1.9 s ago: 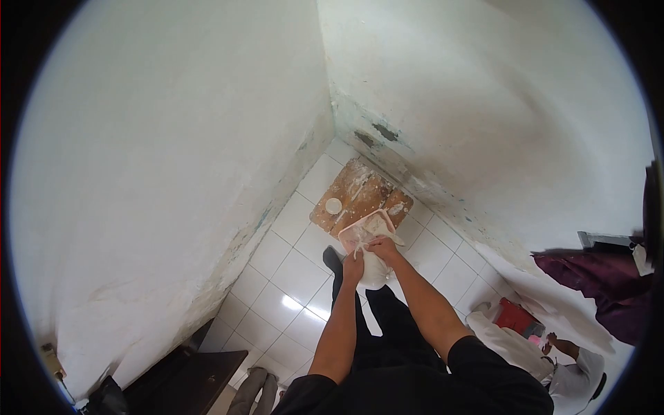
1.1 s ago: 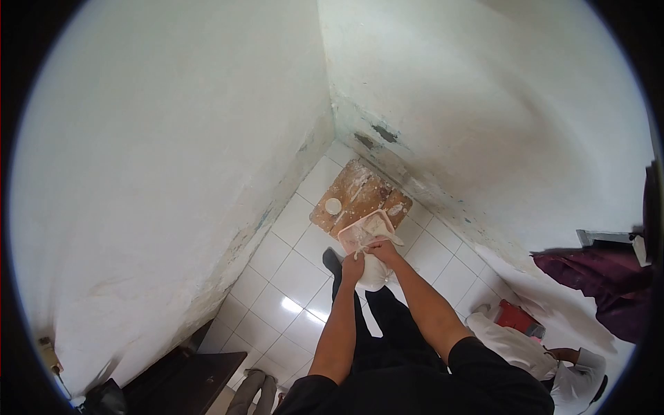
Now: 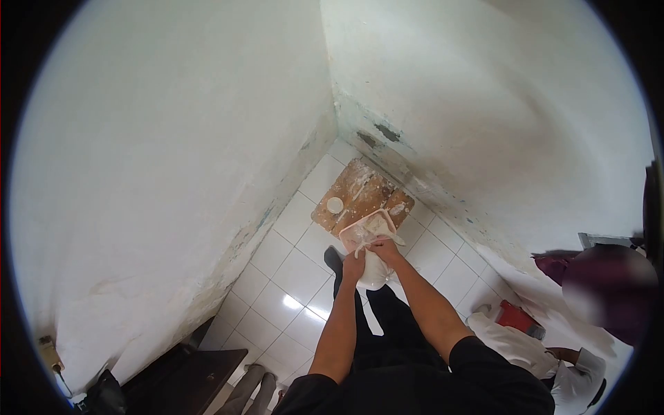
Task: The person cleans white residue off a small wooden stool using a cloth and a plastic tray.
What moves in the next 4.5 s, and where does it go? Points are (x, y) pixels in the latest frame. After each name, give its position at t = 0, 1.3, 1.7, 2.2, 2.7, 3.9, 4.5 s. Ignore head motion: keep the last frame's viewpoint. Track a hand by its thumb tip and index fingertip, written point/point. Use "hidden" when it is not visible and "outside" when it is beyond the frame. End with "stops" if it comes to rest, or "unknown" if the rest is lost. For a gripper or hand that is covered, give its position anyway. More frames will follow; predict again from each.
white plastic bag of powder: (375, 268) (372, 268) (374, 268) (371, 271) (372, 231) (370, 185) (361, 192)
left hand: (363, 247)/(362, 251) (364, 248)/(360, 249) (367, 252)/(362, 251) (367, 265)/(362, 257) (361, 225)/(362, 214) (363, 190)/(361, 185) (360, 198)/(358, 191)
right hand: (365, 246)/(368, 245) (367, 246)/(368, 245) (371, 248)/(371, 246) (373, 262)/(372, 257) (378, 224)/(377, 219) (371, 186)/(371, 183) (366, 194)/(365, 191)

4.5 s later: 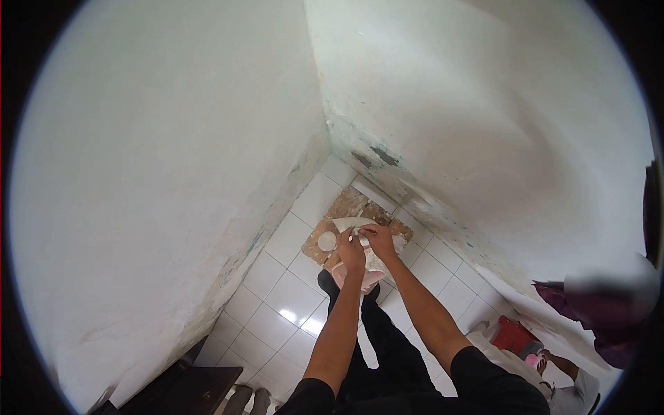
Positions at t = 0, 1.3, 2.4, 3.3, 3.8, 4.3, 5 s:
small white plastic cup: (328, 241) (328, 241) (322, 263) (337, 294) stops
left hand: (354, 235)/(352, 227) (358, 253)/(355, 233) (330, 266)/(316, 252) (346, 302)/(337, 283) stops
right hand: (360, 230)/(359, 227) (361, 224)/(358, 218) (385, 277)/(393, 270) stops

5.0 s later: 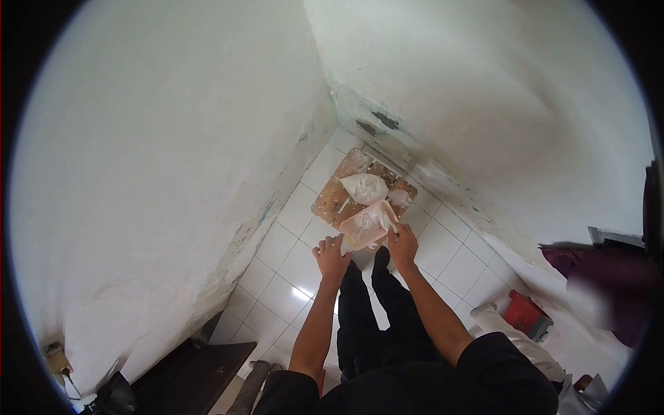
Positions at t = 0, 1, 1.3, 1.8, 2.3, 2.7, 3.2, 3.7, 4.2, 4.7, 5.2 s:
small white plastic cup: (347, 245) (336, 225) (340, 230) (341, 230) (331, 214) (339, 195) stops
plaster-covered putty knife: (390, 224) (391, 224) (395, 221) (397, 220) (393, 220) (389, 222) (383, 225) (379, 229) (372, 233) (357, 228) (351, 233)
left hand: (348, 255)/(341, 236) (341, 230)/(333, 214) (340, 240)/(340, 221) (338, 236)/(338, 221) (337, 220)/(327, 204) (345, 198)/(333, 185) (346, 195)/(335, 182) (349, 229)/(335, 215) (364, 250)/(378, 237) (355, 234)/(353, 223) (353, 238)/(351, 227)
right hand: (390, 229)/(394, 223) (389, 227)/(392, 221) (394, 225)/(399, 218) (396, 225)/(400, 218) (394, 224)/(397, 216) (387, 226)/(389, 215) (381, 233)/(382, 221) (378, 243)/(383, 222) (391, 219)/(398, 216) (389, 217)/(391, 215) (395, 221)/(394, 219)

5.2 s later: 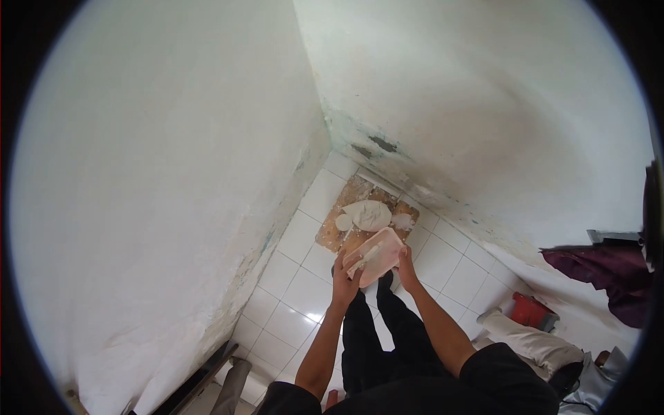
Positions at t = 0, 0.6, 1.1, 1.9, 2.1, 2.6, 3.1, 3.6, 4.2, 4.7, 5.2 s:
pink plastic tray: (373, 257) (355, 257) (348, 263) (362, 256) (357, 255) (381, 240) (360, 259) (389, 237) (376, 247) (390, 236) (375, 238)
plaster-covered putty knife: (361, 264) (322, 306) (345, 303) (406, 296) (431, 274) (379, 346) (433, 279) (413, 324) (442, 275) (419, 295) (413, 301)
left hand: (363, 268)/(360, 257) (321, 313)/(320, 299) (334, 315)/(343, 298) (395, 313)/(410, 298) (411, 286)/(438, 264) (356, 355)/(380, 344) (413, 292)/(433, 275) (373, 331)/(418, 323) (422, 288)/(436, 274) (390, 305)/(425, 291) (397, 317)/(418, 305)
right hand: (403, 247)/(399, 243) (420, 257)/(397, 243) (417, 246)/(383, 234) (451, 202)/(405, 201) (441, 199)/(391, 196) (468, 190)/(408, 193) (446, 196)/(387, 198) (472, 182)/(414, 190) (462, 181)/(400, 192) (465, 180)/(410, 186) (451, 177)/(400, 187)

